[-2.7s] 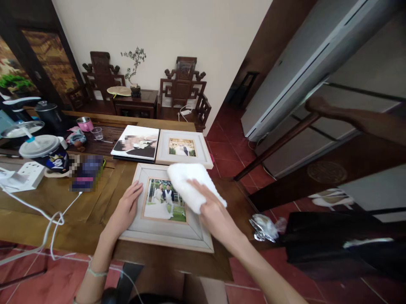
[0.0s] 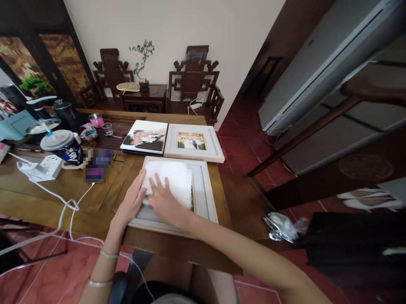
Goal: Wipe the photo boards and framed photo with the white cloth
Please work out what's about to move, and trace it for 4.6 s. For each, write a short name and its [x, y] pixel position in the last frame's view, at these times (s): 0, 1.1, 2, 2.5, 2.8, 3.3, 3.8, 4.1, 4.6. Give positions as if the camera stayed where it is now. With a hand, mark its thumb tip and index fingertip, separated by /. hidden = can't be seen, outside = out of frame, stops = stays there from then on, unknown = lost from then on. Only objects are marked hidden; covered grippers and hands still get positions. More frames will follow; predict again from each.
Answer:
white cloth: [169, 183] [224, 219] [180, 160] [221, 197] [214, 183] [219, 204] [207, 171] [213, 209] [204, 176]
left hand: [144, 187]/[146, 171] [151, 189]/[155, 177] stops
right hand: [152, 202]/[148, 198] [230, 258]/[212, 258] [181, 175]/[172, 177] [225, 225]/[210, 225] [216, 206]/[205, 207] [211, 228]/[203, 226] [199, 186]/[191, 181] [201, 234]/[193, 229] [190, 190]/[184, 186]

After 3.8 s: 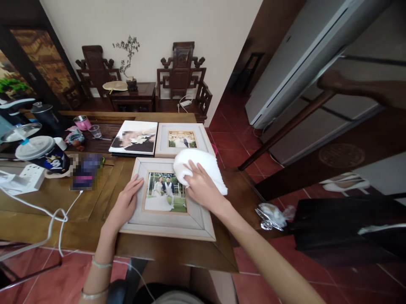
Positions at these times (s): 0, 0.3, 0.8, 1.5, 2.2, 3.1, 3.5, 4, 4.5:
white cloth: [199, 170] [206, 209] [196, 175] [191, 196] [178, 211] [162, 169] [159, 193] [167, 211] [162, 226]
left hand: [137, 193]/[147, 180] [137, 192]/[146, 179] [137, 193]/[147, 182] [139, 192]/[146, 180] [137, 192]/[146, 180] [138, 191]/[135, 172] [133, 190]/[132, 171] [139, 190]/[141, 175] [139, 189]/[141, 174]
right hand: [192, 186]/[183, 181] [196, 235]/[188, 231] [183, 191]/[177, 187] [178, 216]/[171, 211] [167, 240]/[159, 234] [149, 185]/[144, 178] [146, 220]/[143, 218] [151, 244]/[148, 236] [134, 257]/[134, 246]

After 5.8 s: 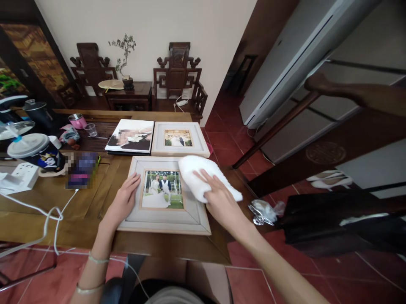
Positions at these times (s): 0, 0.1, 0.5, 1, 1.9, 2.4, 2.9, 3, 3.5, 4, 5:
white cloth: [205, 177] [189, 162] [165, 159] [208, 195] [214, 223] [168, 216] [196, 170] [189, 162] [199, 218] [187, 168] [184, 191]
right hand: [214, 201]/[200, 205] [195, 183]/[185, 189] [163, 175]/[157, 178] [195, 212]/[192, 210] [204, 251]/[198, 248] [151, 244]/[149, 239] [204, 192]/[193, 193] [192, 182]/[182, 182] [194, 247]/[182, 242] [179, 184]/[172, 182] [176, 217]/[169, 212]

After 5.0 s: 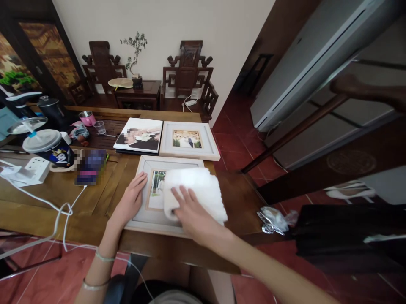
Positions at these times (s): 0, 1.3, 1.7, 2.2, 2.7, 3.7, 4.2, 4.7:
white cloth: [193, 194] [174, 172] [165, 192] [183, 213] [217, 218] [213, 175] [168, 160] [216, 166]
left hand: [141, 189]/[152, 178] [144, 188]/[149, 173] [141, 190]/[143, 170] [145, 186]/[148, 173] [145, 187]/[150, 175] stops
right hand: [183, 220]/[176, 214] [162, 189]/[156, 186] [149, 218]/[147, 215] [169, 243]/[169, 245] [208, 243]/[199, 249] [209, 192]/[199, 192] [163, 178]/[156, 179] [211, 175]/[204, 174]

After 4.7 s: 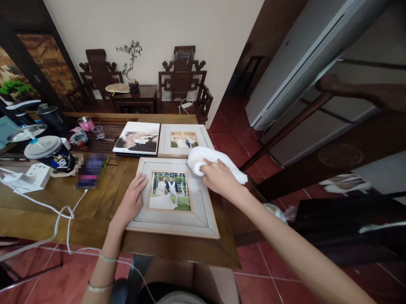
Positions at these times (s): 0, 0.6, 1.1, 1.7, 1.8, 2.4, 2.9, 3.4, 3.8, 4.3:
white cloth: [213, 165] [210, 186] [205, 156] [204, 218] [200, 202] [202, 210] [186, 171] [184, 220] [171, 165] [166, 207]
left hand: [140, 190]/[150, 180] [140, 191]/[150, 179] [140, 191]/[151, 179] [141, 191]/[151, 179] [141, 192]/[151, 179] [141, 191]/[151, 180] [141, 191]/[151, 180] [142, 190]/[151, 180] [144, 187]/[146, 172] [141, 189]/[144, 173]
right hand: [208, 174]/[202, 173] [203, 206]/[195, 205] [206, 176]/[197, 183] [199, 245]/[188, 241] [189, 222]/[182, 218] [184, 233]/[179, 227] [176, 188]/[170, 186] [174, 253]/[165, 249] [159, 181]/[154, 179] [155, 234]/[149, 229]

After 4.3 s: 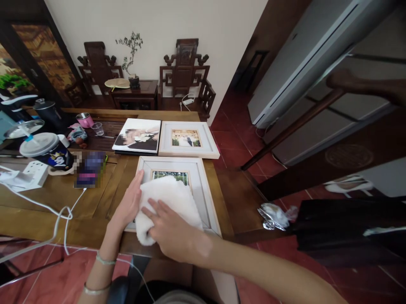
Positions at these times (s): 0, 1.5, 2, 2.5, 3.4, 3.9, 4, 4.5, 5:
white cloth: [166, 207] [210, 225] [209, 226] [216, 182] [167, 162] [216, 171] [220, 186] [210, 169] [222, 232]
left hand: [140, 189]/[143, 172] [148, 189]/[150, 177] [142, 189]/[150, 178] [140, 193]/[152, 180] stops
right hand: [155, 236]/[148, 230] [195, 256]/[186, 252] [189, 256]/[184, 252] [209, 200]/[198, 197] [159, 178]/[155, 178] [213, 188]/[201, 189] [213, 207]/[203, 205] [206, 184]/[197, 183] [207, 261]/[198, 256]

